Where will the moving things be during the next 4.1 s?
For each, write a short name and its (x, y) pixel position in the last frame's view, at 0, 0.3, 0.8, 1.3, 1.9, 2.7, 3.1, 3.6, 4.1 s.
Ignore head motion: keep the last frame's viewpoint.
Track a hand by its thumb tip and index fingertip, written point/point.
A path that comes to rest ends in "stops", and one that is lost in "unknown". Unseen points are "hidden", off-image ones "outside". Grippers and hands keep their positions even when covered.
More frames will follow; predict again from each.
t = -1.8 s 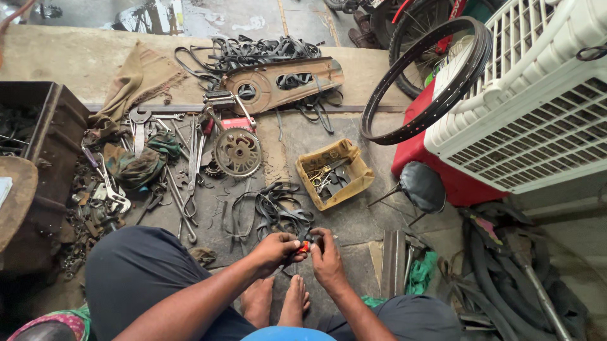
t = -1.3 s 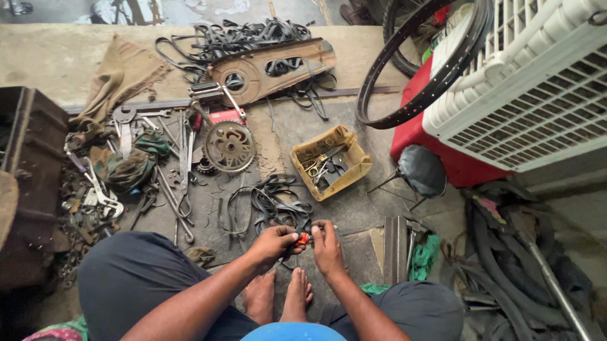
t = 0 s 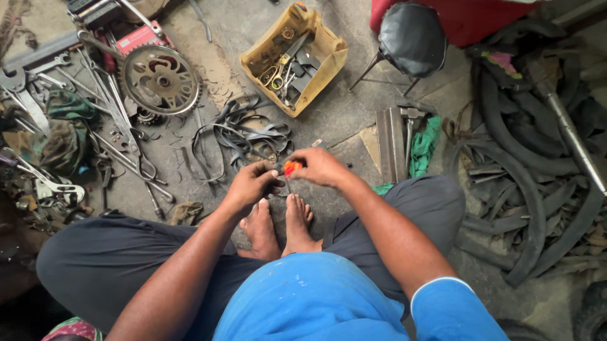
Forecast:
small red-orange glue tube: (292, 168) (353, 135) hidden hidden hidden (432, 211) (429, 209) (431, 211) (438, 214)
long black rubber strip: (277, 188) (266, 178) (271, 184) (286, 180) (404, 211) (407, 216) stops
wooden block covered in grey rubber: hidden (328, 162) (328, 162) (325, 156) (405, 229) (412, 234) stops
left hand: (274, 171)/(278, 172) (265, 167)/(268, 168) (273, 174)/(275, 176) (287, 173)/(290, 173) (393, 216)/(406, 202) (401, 220)/(414, 199) stops
right hand: (291, 174)/(291, 154) (340, 134)/(346, 135) (334, 145)/(337, 145) (328, 160)/(337, 158) (417, 236)/(430, 227) (430, 216)/(431, 210) (427, 211)/(429, 211) (427, 213)/(432, 213) (435, 213)/(443, 214)

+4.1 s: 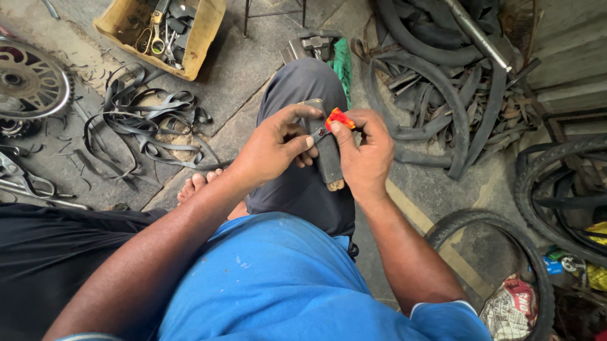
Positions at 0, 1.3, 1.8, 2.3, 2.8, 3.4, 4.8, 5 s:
small red-orange glue tube: (339, 120) hidden hidden hidden hidden hidden hidden (356, 190)
long black rubber strip: (320, 134) (318, 136) (317, 137) (316, 138) (314, 139) (320, 136) (313, 134) (249, 130)
wooden block covered in grey rubber: (325, 148) (326, 147) (326, 147) (328, 147) (327, 146) (331, 147) (334, 144) (393, 95)
left hand: (309, 140)/(319, 115) (310, 141)/(318, 117) (310, 143)/(318, 117) (309, 143)/(319, 118) (309, 143)/(319, 116) (309, 144)/(320, 116) (304, 138)/(313, 109) (260, 110)/(261, 92)
right hand: (336, 121)/(343, 119) (327, 178)/(324, 133) (326, 175)/(325, 132) (329, 171)/(329, 129) (322, 175)/(323, 131) (327, 171)/(330, 126) (326, 160)/(358, 110) (378, 126)/(416, 90)

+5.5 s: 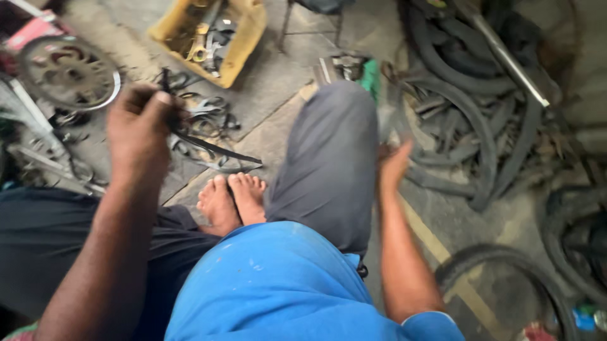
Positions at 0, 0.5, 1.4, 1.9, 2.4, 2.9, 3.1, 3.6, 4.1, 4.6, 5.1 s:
long black rubber strip: (194, 142) (192, 136) (223, 133) (210, 154) (214, 202) (200, 141) (207, 148) (212, 150) (212, 153) (214, 156) (216, 157)
wooden block covered in grey rubber: (387, 128) (266, 106) (228, 112) stops
left hand: (165, 97)/(161, 93) (184, 131)/(184, 128) (213, 144)/(209, 139) (206, 166)/(193, 158) (204, 210)/(175, 205) (187, 157)/(190, 138) (199, 159)/(205, 146) (201, 161)/(208, 152) (201, 163)/(211, 153) (203, 165)/(215, 155) (207, 168)/(218, 156)
right hand: (401, 138)/(399, 132) (269, 116)/(278, 82) (228, 139)/(215, 128) (217, 159)/(213, 148) (221, 199)/(215, 194) (232, 139)/(222, 126) (231, 144)/(225, 136) (231, 147)/(227, 141) (219, 150)/(223, 148) (219, 153)/(223, 149) (220, 156)/(226, 150)

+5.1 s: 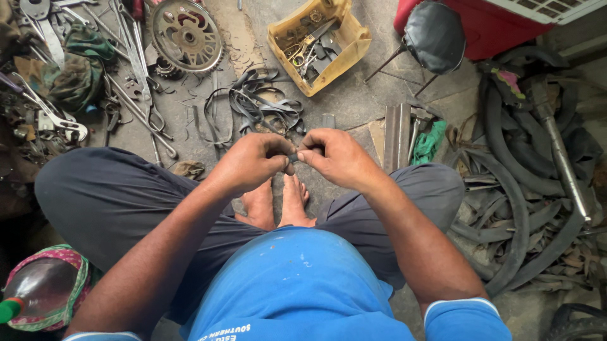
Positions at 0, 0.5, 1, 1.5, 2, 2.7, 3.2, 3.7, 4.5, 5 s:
long black rubber strip: (294, 156) (295, 155) (302, 162) (288, 142) (289, 154) (250, 158) (257, 163) (259, 161) (242, 131) (267, 153)
wooden block covered in grey rubber: (329, 121) (329, 121) (329, 121) (329, 121) (329, 121) (329, 121) (333, 125) (384, 112) (383, 121) (382, 125)
short steel rail anvil: (396, 137) (396, 137) (396, 137) (396, 137) (396, 137) (396, 137) (396, 137) (396, 137) (370, 132) (326, 128)
left hand: (283, 163)/(294, 156) (286, 161)/(296, 155) (293, 169)/(290, 163) (291, 148)/(289, 140) (288, 162)/(285, 155) (247, 128)/(245, 122) (259, 133)/(258, 127) (259, 133)/(260, 128) (235, 104)/(231, 99) (269, 140)/(269, 138)
right hand: (300, 157)/(305, 153) (301, 153)/(311, 144) (317, 175)/(314, 168) (305, 149)/(295, 126) (298, 160)/(297, 149) (388, 142)/(411, 135) (319, 142)/(341, 130) (382, 127)/(396, 118) (365, 136)/(382, 135) (348, 116)/(356, 121)

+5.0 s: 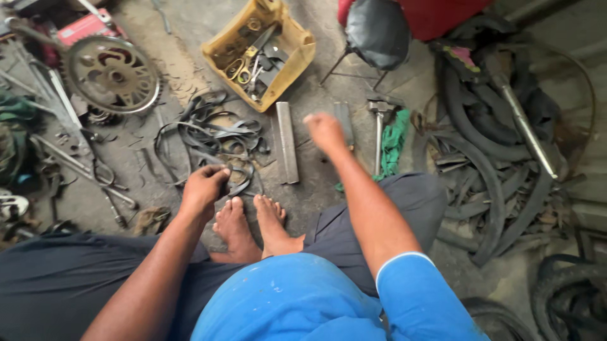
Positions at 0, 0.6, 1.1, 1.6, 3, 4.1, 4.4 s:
long black rubber strip: (230, 180) (282, 144) (287, 148) (285, 146) (282, 150) (290, 145) (279, 156)
steel-handled hammer: (379, 133) (377, 128) (377, 127) (368, 133) (304, 157) (324, 160) (325, 168)
left hand: (229, 166)/(229, 164) (284, 148)/(285, 140) (286, 155)/(282, 147) (285, 152)/(282, 153) (287, 150)/(282, 151) (286, 156)/(287, 161) (265, 172)/(263, 171)
right hand: (309, 121)/(318, 123) (373, 139)/(387, 127) (370, 142)/(380, 135) (357, 136)/(360, 139) (306, 166)/(313, 156) (310, 154)/(318, 153) (311, 144)/(319, 143)

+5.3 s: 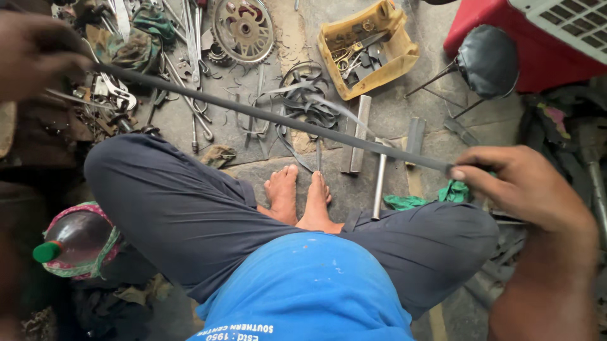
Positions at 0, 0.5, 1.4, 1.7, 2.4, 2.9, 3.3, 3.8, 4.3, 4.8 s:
long black rubber strip: (275, 117) (250, 141) (233, 82) (219, 125) (305, 175) (297, 186) (313, 208) (279, 162) (309, 154) (337, 171)
left hand: (107, 64)/(105, 56) (177, 88)/(161, 52) unknown
right hand: (456, 174)/(452, 175) (368, 186)/(368, 180) (407, 143)/(403, 142) (343, 165)/(341, 162) (352, 167)/(354, 168) (302, 181)/(306, 184) (272, 165)/(281, 160) (272, 158)/(278, 155) (339, 132)/(343, 124) (348, 174)/(345, 150)

